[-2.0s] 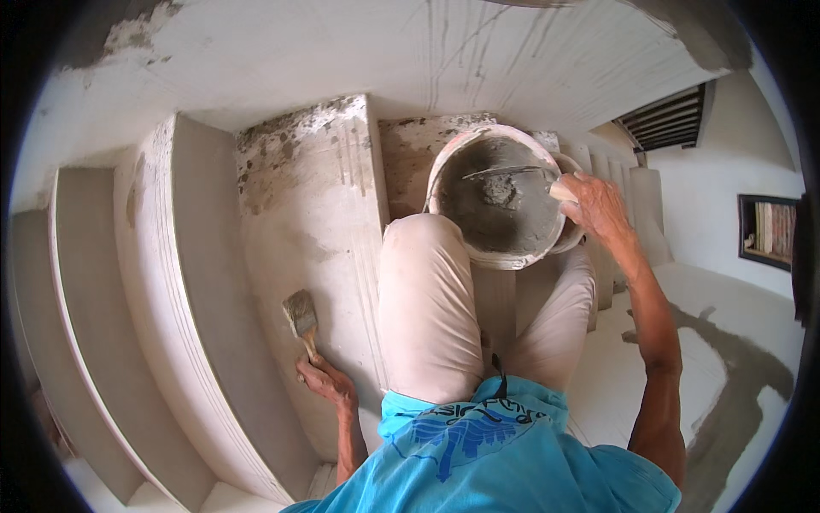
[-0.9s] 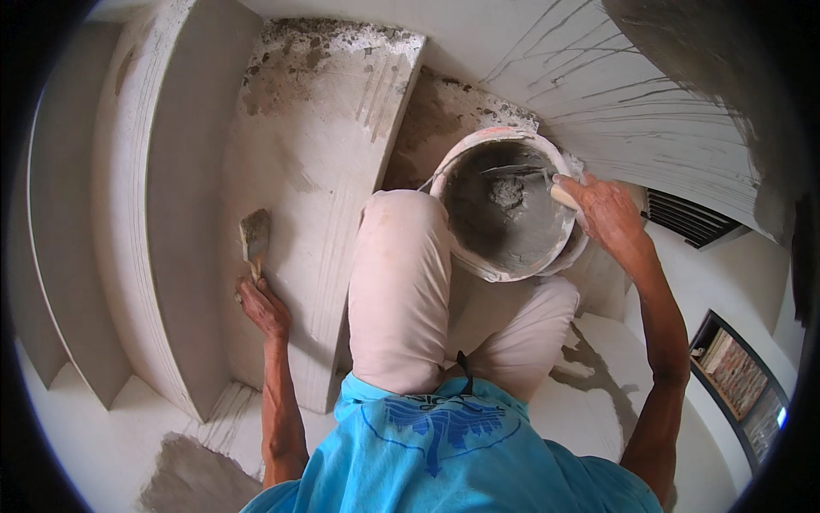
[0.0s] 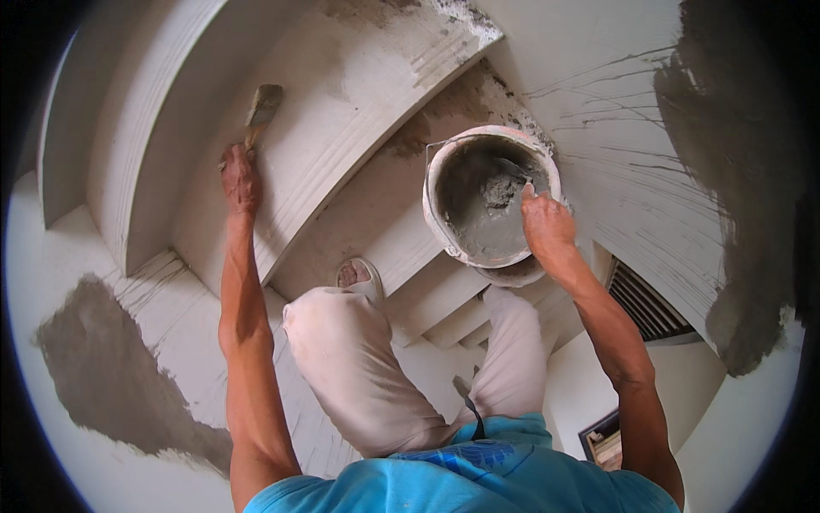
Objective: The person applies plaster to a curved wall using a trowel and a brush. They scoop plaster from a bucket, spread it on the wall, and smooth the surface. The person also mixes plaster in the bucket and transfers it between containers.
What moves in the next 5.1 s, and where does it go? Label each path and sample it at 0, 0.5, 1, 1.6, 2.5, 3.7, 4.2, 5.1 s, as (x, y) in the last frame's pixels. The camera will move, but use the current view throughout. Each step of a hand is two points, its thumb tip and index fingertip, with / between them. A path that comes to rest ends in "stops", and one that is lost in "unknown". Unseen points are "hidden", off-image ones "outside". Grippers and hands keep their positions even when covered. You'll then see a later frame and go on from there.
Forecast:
wooden-handled paint brush: (258, 121) (287, 147) (292, 299) (291, 262) (354, 237) (356, 266) (362, 267) (370, 229)
small wooden-handled trowel: (523, 178) (515, 166) (502, 160) (508, 158) (510, 167) (500, 167) (478, 192) (484, 198)
left hand: (249, 152)/(244, 149) (286, 188)/(288, 195) (307, 335)/(325, 320) (326, 290)/(337, 278) (370, 264)/(380, 266) (377, 289)/(381, 294) (383, 290)/(387, 296) (396, 237)/(397, 236)
right hand: (535, 210)/(534, 190) (527, 183)/(526, 185) (515, 171)/(518, 175) (518, 166)/(525, 167) (523, 172)/(525, 170) (527, 184)/(527, 180) (505, 210)/(499, 200) (523, 221)/(519, 210)

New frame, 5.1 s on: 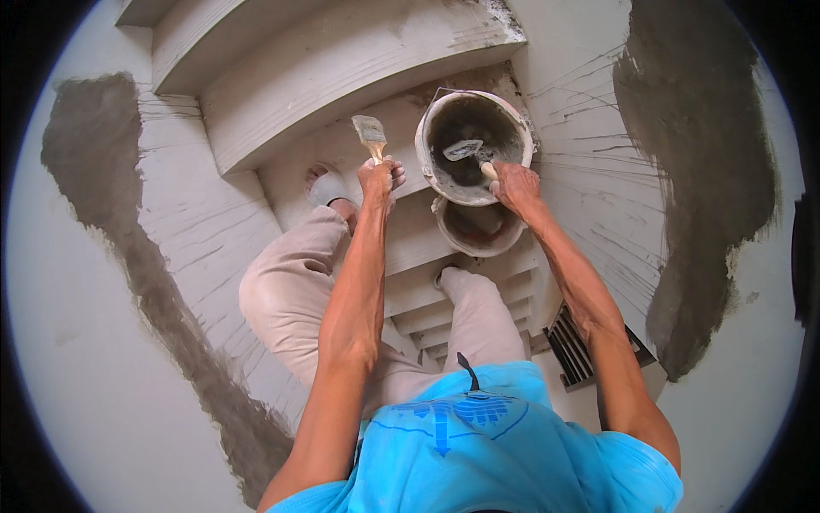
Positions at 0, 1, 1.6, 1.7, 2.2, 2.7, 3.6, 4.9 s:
wooden-handled paint brush: (373, 141) (407, 131) (426, 96) (430, 96) (447, 96) (466, 107) (475, 113) (437, 96)
small wooden-handled trowel: (474, 153) (477, 165) (495, 143) (489, 137) (490, 145) (494, 163) (500, 188) (495, 175)
pale bucket of grey plaster: (474, 146) (476, 149) (470, 150) (471, 151) (472, 152) (478, 158) (485, 159) (476, 155)
left hand: (391, 155)/(391, 157) (427, 147)/(425, 143) (439, 125)/(435, 123) (440, 126)/(437, 124) (446, 127)/(442, 119) (459, 134)/(456, 124) (468, 135)/(467, 121) (441, 123)/(437, 121)
right hand: (500, 183)/(499, 173) (505, 183)/(505, 177) (514, 182)/(506, 151) (510, 174)/(498, 144) (500, 164)/(494, 146) (505, 177)/(500, 165) (507, 199)/(498, 187) (511, 213)/(511, 195)

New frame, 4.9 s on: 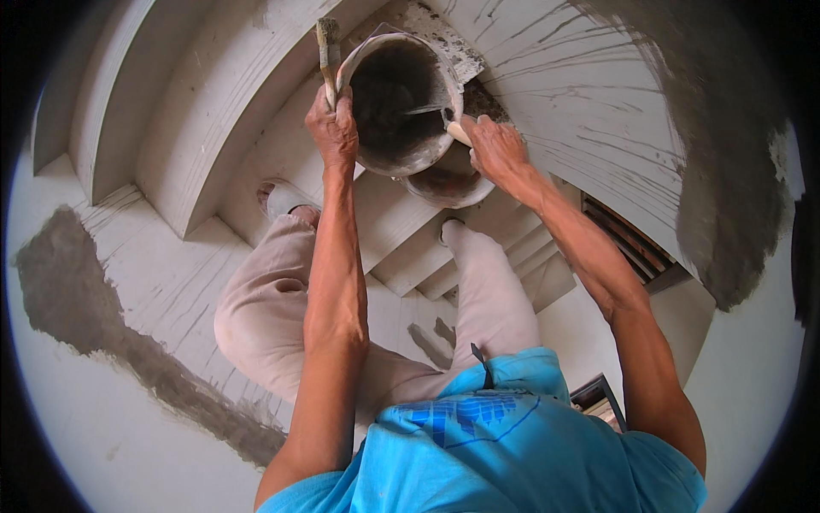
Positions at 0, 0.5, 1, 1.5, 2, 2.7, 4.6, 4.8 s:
wooden-handled paint brush: (328, 62) (321, 64) (325, 68) (328, 64) (324, 69) (338, 63) (340, 61) (347, 57)
small wooden-handled trowel: (441, 113) (435, 97) (408, 89) (398, 115) (405, 125) (396, 128) (401, 137) (392, 132)
left hand: (346, 88)/(343, 87) (337, 93)/(332, 87) (334, 97)/(330, 88) (336, 101)/(333, 86) (333, 102)/(330, 93) (345, 97)/(341, 86) (347, 92)/(345, 85) (352, 90)/(351, 84)
right hand: (478, 149)/(469, 129) (462, 136)/(458, 117) (428, 119)/(430, 109) (421, 130)/(409, 116) (441, 161)/(421, 135) (425, 146)/(404, 125) (432, 122)/(414, 115) (407, 119)/(402, 118)

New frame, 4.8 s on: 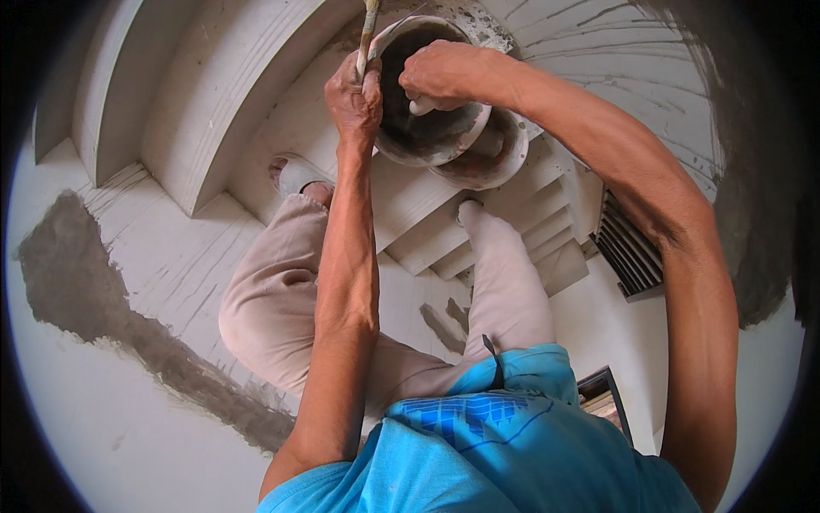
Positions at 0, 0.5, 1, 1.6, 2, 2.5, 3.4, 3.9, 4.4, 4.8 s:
wooden-handled paint brush: (368, 28) (376, 29) (381, 26) (372, 17) (375, 25) (379, 19) (377, 24) (394, 21) (400, 23) (391, 27)
small wooden-handled trowel: (415, 109) (429, 120) (435, 116) (457, 81) (445, 104) (443, 100) (438, 94) (462, 75) (466, 93) (461, 80)
left hand: (373, 63)/(372, 57) (383, 58)/(379, 54) (389, 52)/(384, 48) (368, 55)/(364, 47) (369, 60)/(364, 50) (377, 50)/(370, 45) (375, 53)/(368, 47) (387, 51)/(379, 42) (397, 51)/(388, 40) (392, 52)/(384, 48)
right hand: (432, 96)/(426, 95) (447, 120)/(444, 119) (469, 119)/(464, 106) (475, 99)/(481, 96) (465, 119)/(466, 103) (473, 113)/(468, 104) (462, 114)/(455, 96) (481, 100)/(480, 82) (488, 104)/(484, 98) (480, 91)/(478, 81)

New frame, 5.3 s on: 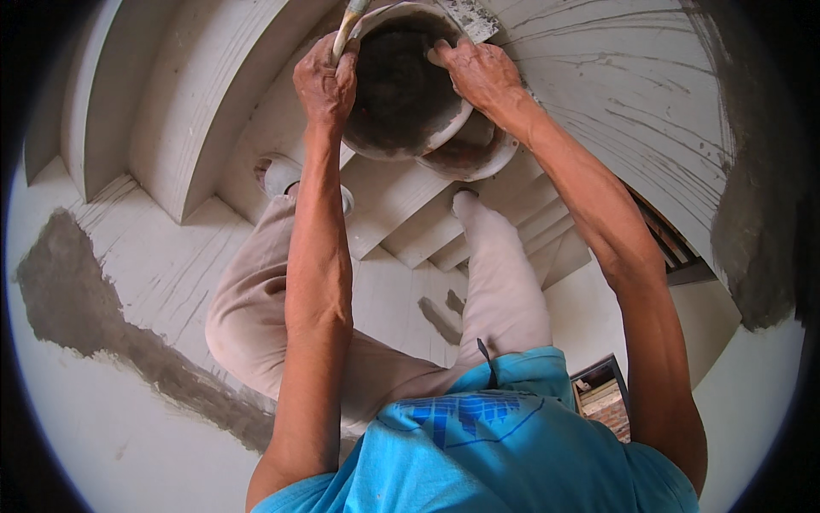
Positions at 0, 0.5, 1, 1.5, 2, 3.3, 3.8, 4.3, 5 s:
wooden-handled paint brush: (351, 17) (367, 14) (364, 17) (367, 11) (357, 15) (383, 13) (397, 19) (400, 16) (392, 12)
small wooden-handled trowel: (430, 53) (423, 94) (423, 116) (400, 121) (431, 115) (438, 100) (438, 99) (441, 102) (445, 105)
pale bucket of grey plaster: (405, 81) (414, 82) (413, 82) (417, 77) (413, 78) (418, 81) (426, 85) stops
left hand: (354, 43)/(346, 33) (368, 42)/(360, 35) (372, 42)/(364, 36) (376, 36)/(369, 33) (364, 38)/(359, 35) (385, 34)/(377, 29) (400, 36)/(393, 29) (409, 29)/(399, 25) (397, 29)/(388, 22)
right hand: (456, 63)/(446, 50) (439, 105)/(431, 90) (466, 123)/(440, 101) (423, 126)/(427, 127) (450, 119)/(449, 116) (453, 113)/(449, 115) (453, 108)/(459, 110) (428, 114)/(433, 120) (470, 113)/(476, 109)

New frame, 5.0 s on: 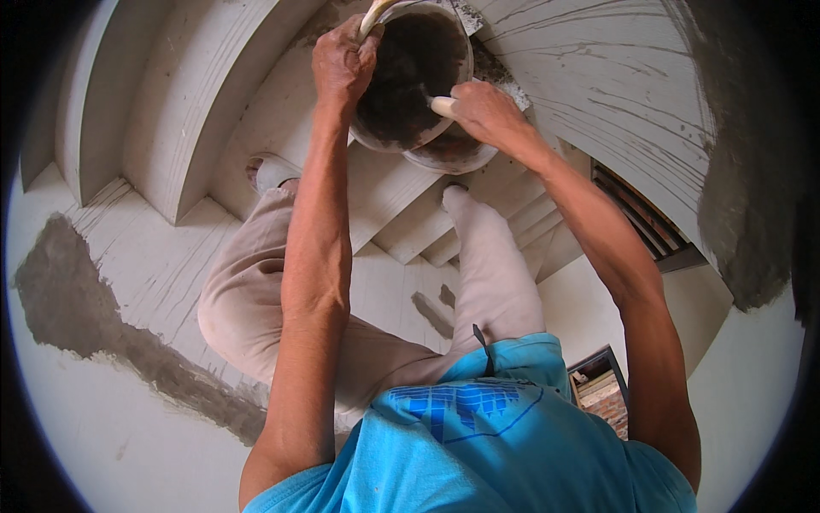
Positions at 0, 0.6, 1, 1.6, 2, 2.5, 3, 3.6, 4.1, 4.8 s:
wooden-handled paint brush: (375, 12) (356, 8) (356, 10) (370, 4) (356, 10) (351, 16) (350, 24) (355, 20) (349, 22) (339, 20)
small wooden-handled trowel: (429, 100) (435, 72) (433, 83) (433, 84) (439, 86) (440, 74) (418, 82) (418, 92) (415, 72) (404, 92)
left hand: (381, 28)/(372, 22) (362, 28)/(354, 26) (361, 27)/(354, 24) (369, 28)/(361, 23) (363, 28)/(355, 27) (361, 27)/(351, 24) (360, 34)/(351, 28) (365, 26)/(355, 21) (358, 28)/(352, 22) (351, 28)/(344, 23)
right hand: (454, 107)/(460, 103) (445, 88)/(453, 81) (448, 101)/(447, 88) (456, 101)/(451, 90) (467, 113)/(463, 94) (459, 104)/(458, 81) (438, 95)/(431, 79) (453, 107)/(443, 94) (435, 93)/(434, 74) (426, 98)/(420, 92)

